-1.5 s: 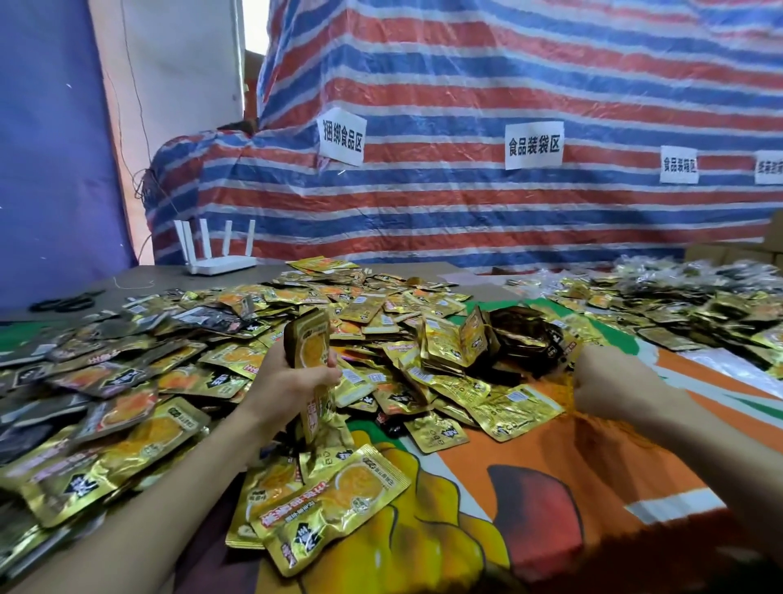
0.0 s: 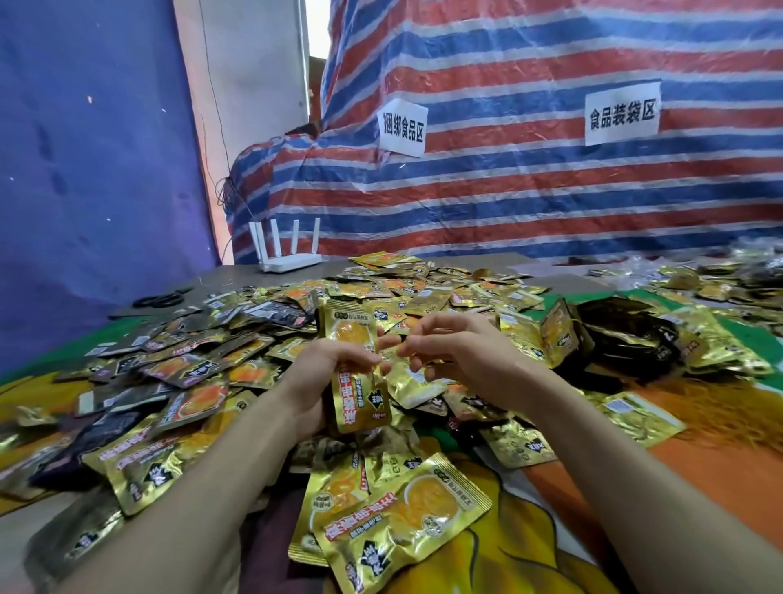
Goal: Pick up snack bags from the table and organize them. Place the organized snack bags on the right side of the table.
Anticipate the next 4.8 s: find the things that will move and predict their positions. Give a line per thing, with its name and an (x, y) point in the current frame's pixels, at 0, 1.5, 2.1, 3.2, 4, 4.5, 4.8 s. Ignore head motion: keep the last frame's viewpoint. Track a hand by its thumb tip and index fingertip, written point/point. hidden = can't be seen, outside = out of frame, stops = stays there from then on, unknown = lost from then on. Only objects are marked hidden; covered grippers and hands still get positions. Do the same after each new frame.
bundle of gold snack bags: (355, 367) (352, 362) (342, 341) (509, 281) (549, 322) stops
thin yellow rubber band: (398, 355) (384, 342) hidden hidden hidden hidden hidden
left hand: (381, 364)/(402, 353) (377, 349)/(394, 338) (350, 315)/(379, 319) (358, 313)/(373, 320) (329, 400)/(346, 347) (324, 405)/(347, 352) (315, 398)/(358, 350)
right hand: (404, 350)/(410, 350) (399, 337)/(397, 292) (334, 382)/(351, 324) (500, 304)/(524, 279) (378, 414)/(379, 373) (396, 383)/(394, 369) (399, 381)/(385, 356)

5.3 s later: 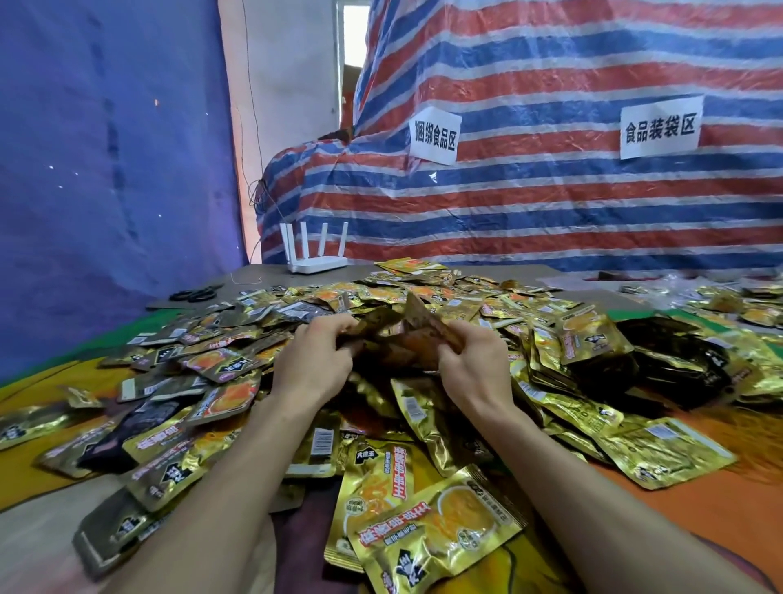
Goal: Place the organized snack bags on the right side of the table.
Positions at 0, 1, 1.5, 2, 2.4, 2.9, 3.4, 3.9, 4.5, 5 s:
bundle of gold snack bags: (398, 343) (387, 339) (407, 352) (406, 328) (408, 333) (421, 367) (413, 366) (407, 353) (417, 365) (415, 366)
left hand: (355, 339)/(365, 331) (383, 301)/(360, 291) (413, 342)/(381, 298) (409, 322)/(362, 277) (417, 354)/(379, 293) (428, 374)/(414, 294) (432, 386)/(438, 369) (434, 369)/(446, 351) (437, 394)/(450, 370) (435, 391)/(448, 366)
right hand: (444, 340)/(428, 339) (425, 312)/(405, 324) (453, 303)/(437, 318) (450, 300)/(442, 313) (452, 298)/(437, 320) (457, 300)/(434, 314) (444, 304)/(406, 323) (423, 314)/(434, 304) (759, 459)/(748, 458) (766, 441)/(777, 443)

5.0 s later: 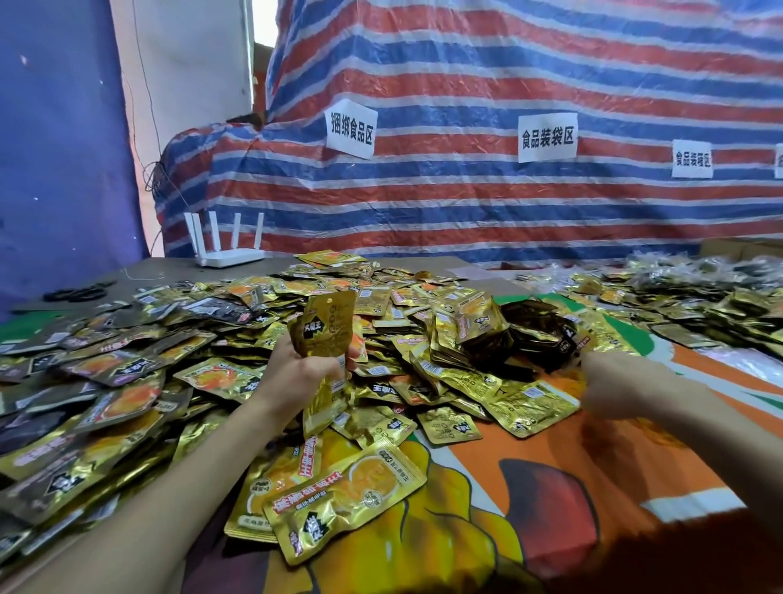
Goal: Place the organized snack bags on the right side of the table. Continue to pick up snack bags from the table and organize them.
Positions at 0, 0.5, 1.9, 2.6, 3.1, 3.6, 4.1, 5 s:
bundle of gold snack bags: (327, 353) (289, 341) (235, 331) (231, 326) (255, 329) (387, 279) (404, 316) (405, 334)
thin yellow rubber band: hidden (384, 313) (305, 337) hidden hidden hidden hidden hidden
left hand: (345, 374)/(357, 351) (331, 359)/(352, 329) (271, 309)/(280, 311) (294, 295)/(328, 297) (320, 320)/(339, 329) (299, 311)/(313, 318) (266, 314)/(277, 307) (293, 366)/(302, 358)
right hand: (593, 389)/(598, 389) (377, 317)/(377, 333) (289, 357)/(301, 312) (282, 369)/(300, 318) (288, 393)/(317, 349) (399, 319)/(424, 291) (395, 318)/(423, 320) (356, 358)/(348, 351)

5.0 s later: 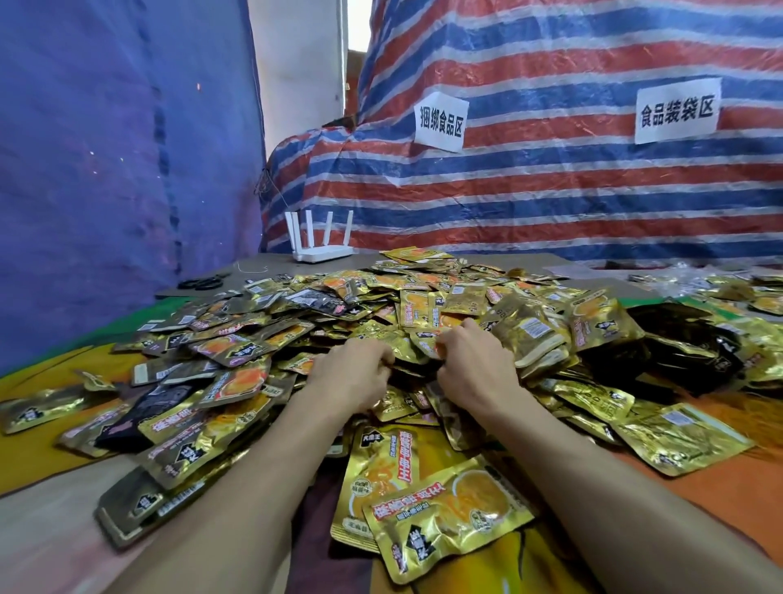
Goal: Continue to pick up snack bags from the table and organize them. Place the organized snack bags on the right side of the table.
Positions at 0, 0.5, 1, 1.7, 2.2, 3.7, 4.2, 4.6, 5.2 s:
bundle of gold snack bags: (414, 352) (432, 310) (417, 339) (443, 351) (440, 347) (417, 349) (434, 353) (437, 354) (428, 318)
left hand: (386, 361)/(394, 353) (379, 335)/(393, 305) (368, 285)/(367, 276) (427, 328)/(423, 319) (403, 328)/(402, 313) (418, 357)/(412, 326) (466, 372)/(443, 323) (469, 379)/(458, 329) (451, 342)/(449, 319)
right hand: (451, 358)/(442, 350) (459, 306)/(454, 294) (442, 310)/(442, 318) (439, 299)/(448, 315) (477, 291)/(473, 297) (415, 321)/(420, 304) (455, 268)/(420, 303) (452, 278)/(418, 307) (478, 293)/(475, 299)

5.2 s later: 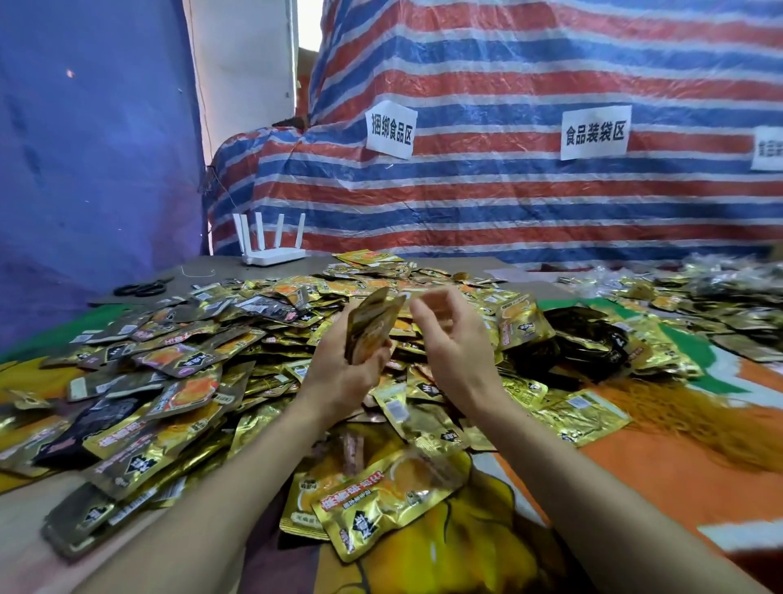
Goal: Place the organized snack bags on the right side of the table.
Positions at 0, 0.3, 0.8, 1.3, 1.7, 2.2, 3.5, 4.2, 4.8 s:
bundle of gold snack bags: (372, 326) (381, 335) (375, 335) (359, 351) (355, 357) (357, 363) (341, 329) (348, 331) (462, 277)
thin yellow rubber band: hidden hidden hidden (495, 337) (403, 326) (444, 314) hidden hidden hidden
left hand: (393, 347)/(390, 327) (398, 361)/(397, 351) (392, 360)/(394, 350) (386, 347)/(393, 328) (384, 352)/(392, 336) (378, 353)/(397, 344) (353, 309)/(377, 305) (370, 315)/(382, 319) (351, 309)/(355, 316)
right hand: (414, 304)/(413, 309) (589, 374)/(584, 373) (658, 407)/(653, 411) (487, 331)/(486, 336) (398, 322)/(396, 328) (455, 306)/(438, 286) (348, 374)/(363, 315) (339, 392)/(370, 305) (450, 313)/(491, 270)

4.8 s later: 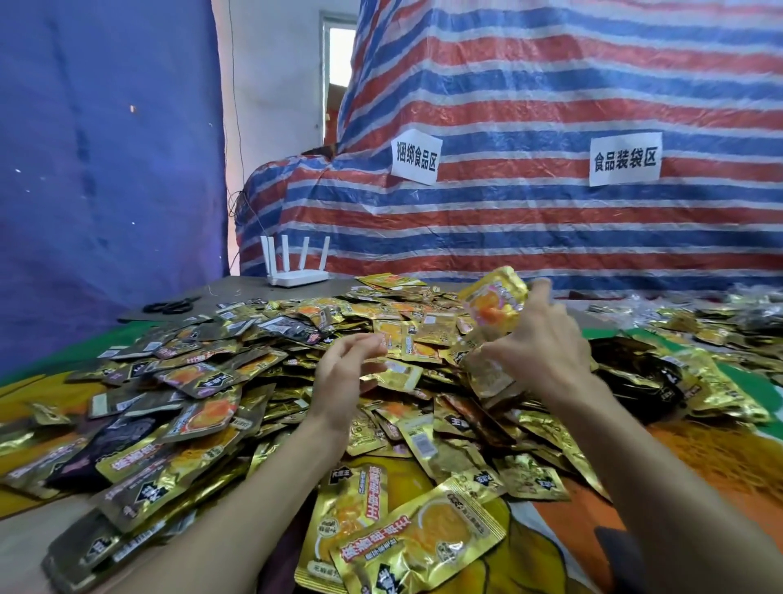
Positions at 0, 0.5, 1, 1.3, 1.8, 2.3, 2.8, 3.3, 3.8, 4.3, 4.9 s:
bundle of gold snack bags: (497, 301) (520, 340) (530, 346) stops
bundle of gold snack bags: hidden hidden hidden hidden (242, 387) (298, 326) (288, 323) (362, 343) (376, 355) (353, 366) (392, 354)
left hand: (378, 332)/(381, 340) (380, 346)/(380, 345) (373, 353)/(385, 336) (266, 472)/(229, 399) (241, 386)/(218, 395) (298, 309)/(290, 343) (269, 277)/(257, 319) (341, 319)/(328, 328) (350, 330)/(343, 335) (298, 327)/(293, 323) (385, 358)/(361, 337)
right hand: (483, 340)/(528, 295) (500, 341)/(534, 335) (375, 378)/(385, 346) (311, 435)/(357, 396) (272, 436)/(332, 417) (357, 403)/(356, 375) (381, 336)/(386, 350) (358, 357)/(374, 333) (373, 368)/(376, 362) (391, 394)/(398, 393) (406, 343)/(396, 337)

